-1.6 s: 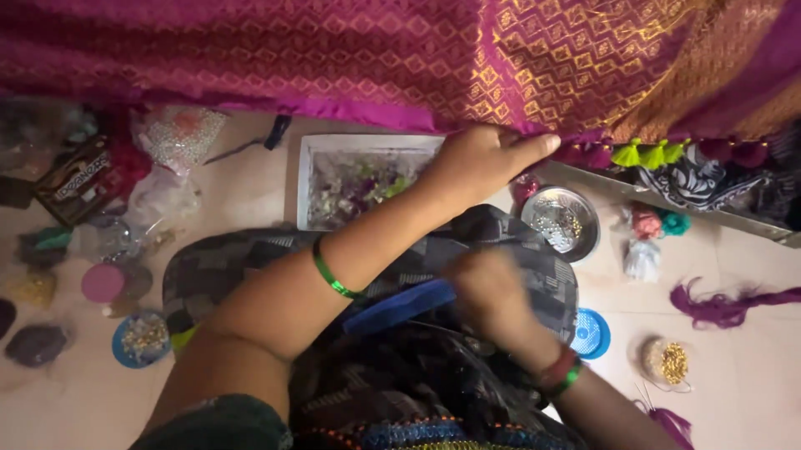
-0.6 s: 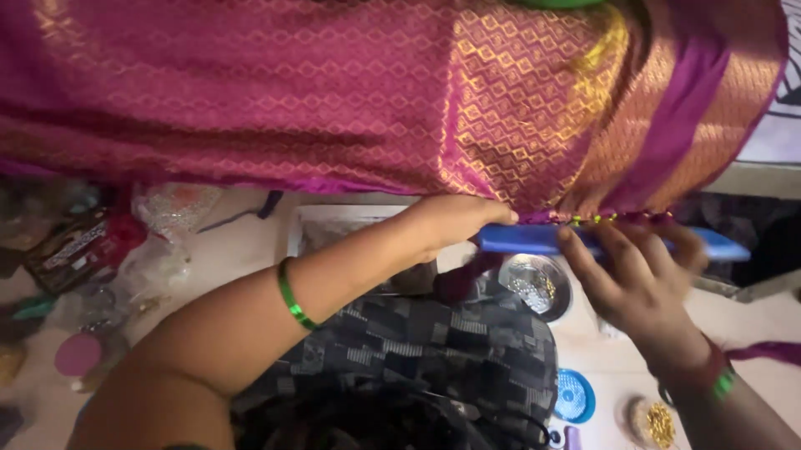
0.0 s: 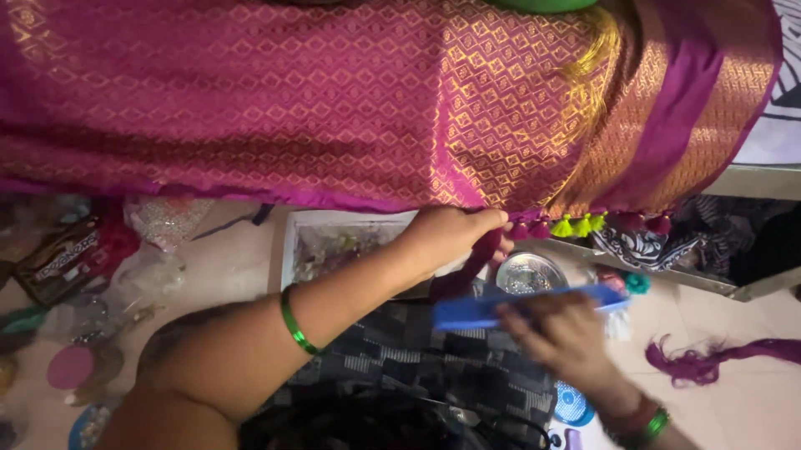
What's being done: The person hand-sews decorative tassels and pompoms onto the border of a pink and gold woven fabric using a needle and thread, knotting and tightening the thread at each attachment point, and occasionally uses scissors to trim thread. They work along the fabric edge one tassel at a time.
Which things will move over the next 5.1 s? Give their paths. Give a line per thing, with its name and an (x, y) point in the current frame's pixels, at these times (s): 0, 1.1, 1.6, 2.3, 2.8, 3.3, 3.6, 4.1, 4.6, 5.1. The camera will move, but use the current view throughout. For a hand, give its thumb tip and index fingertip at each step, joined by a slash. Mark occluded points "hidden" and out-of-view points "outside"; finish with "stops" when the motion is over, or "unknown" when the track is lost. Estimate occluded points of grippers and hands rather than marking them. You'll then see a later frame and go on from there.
blue plastic comb: (528, 309) (450, 371) stops
purple tassel thread bundle: (471, 265) (486, 268) (486, 261) (489, 270) (492, 261) (491, 271) (487, 270) (485, 275) (465, 270) hidden
pink and gold woven fabric: (388, 110) (375, 115) (373, 122) (378, 120) (388, 127) (383, 123) (382, 124) (385, 122) (393, 116) (370, 99)
left hand: (501, 214)/(510, 231) (504, 242)/(513, 252) (506, 239)/(505, 247) (509, 241)/(510, 255) (490, 232)/(502, 239) (504, 245)/(513, 251) (497, 243)/(508, 247) (501, 244)/(509, 253) (507, 253)/(503, 260) (471, 224)/(471, 239)
right hand: (512, 327)/(499, 308) (500, 265)/(481, 276) (590, 111)/(605, 85) (543, 246)/(535, 237) (765, 333)/(740, 321) (513, 291)/(514, 266) (500, 296)/(530, 281) (491, 311)/(511, 274) (544, 233)/(545, 217) (506, 211)/(483, 199)

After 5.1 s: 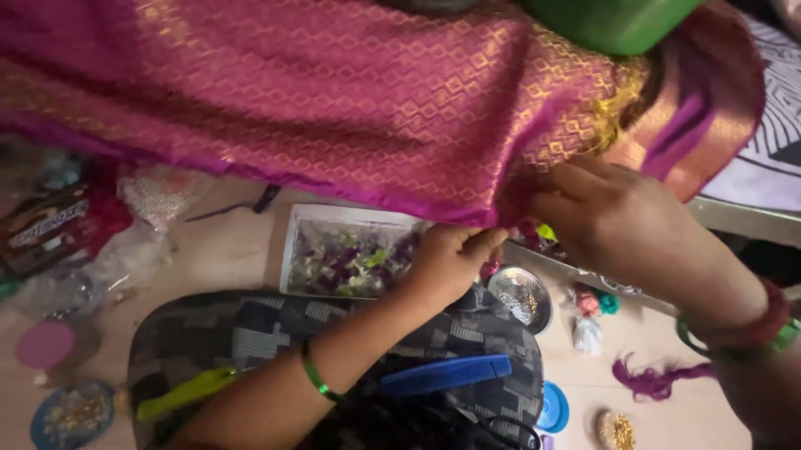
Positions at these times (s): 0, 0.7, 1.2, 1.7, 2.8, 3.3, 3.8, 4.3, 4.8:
purple tassel thread bundle: hidden hidden (485, 256) hidden hidden (522, 256) (509, 265) (522, 270) (505, 275)
gold thread strand: hidden hidden hidden hidden hidden (527, 249) (524, 239) (539, 250) (525, 232)
pink and gold woven fabric: (419, 106) (412, 100) (427, 106) (443, 118) (425, 129) (442, 122) (444, 123) (439, 124) (437, 120)
left hand: (504, 236)/(500, 251) (510, 236)/(508, 225) (504, 240)/(504, 232) (511, 236)/(511, 232) (507, 247)/(500, 245) (535, 261)/(521, 253) (519, 237)/(512, 229) (528, 251)/(535, 246) (519, 248)/(519, 250)
right hand: (556, 227)/(538, 214) (514, 221)/(504, 207) (549, 267)/(540, 255) (522, 231)/(513, 214) (526, 240)/(511, 214) (545, 249)/(537, 248) (539, 248)/(532, 251) (554, 267)/(553, 261) (542, 261)/(538, 241)

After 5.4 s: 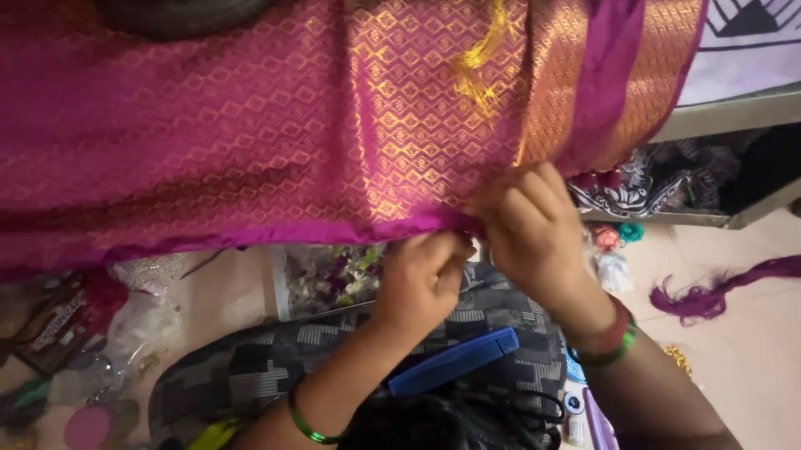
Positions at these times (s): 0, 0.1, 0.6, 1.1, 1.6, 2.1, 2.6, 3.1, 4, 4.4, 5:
black-handled scissors: (526, 410) (526, 410) (526, 410) (526, 410) (526, 410) (526, 410) (526, 410) (526, 410) (526, 410) (514, 426) (570, 339)
purple tassel thread bundle: hidden hidden hidden (451, 247) hidden hidden hidden (470, 251) (454, 233) (443, 247) (443, 221)
gold thread strand: hidden hidden hidden (464, 222) (466, 221) (478, 237) (459, 232) (476, 243) hidden hidden hidden
pink and gold woven fabric: (325, 127) (323, 128) (327, 121) (324, 117) (317, 113) (333, 114) (321, 125) (322, 124) (334, 117) (339, 124) (312, 135)
left hand: (460, 255)/(466, 249) (468, 252)/(467, 251) (458, 239)/(481, 201) (440, 223)/(442, 220) (447, 225)/(443, 228) (460, 235)/(460, 231) (465, 246)/(452, 236) (465, 247)/(461, 247) (458, 249)/(453, 246) (451, 216)/(457, 220) (437, 227)/(432, 229)
right hand: (491, 206)/(483, 202) (484, 207)/(477, 202) (483, 245)/(484, 232) (496, 230)/(483, 224) (499, 233)/(480, 217) (480, 232)/(485, 205) (473, 240)/(466, 227) (512, 236)/(524, 210) (472, 322)/(466, 314) outside/(504, 428) (591, 407)/(599, 386)

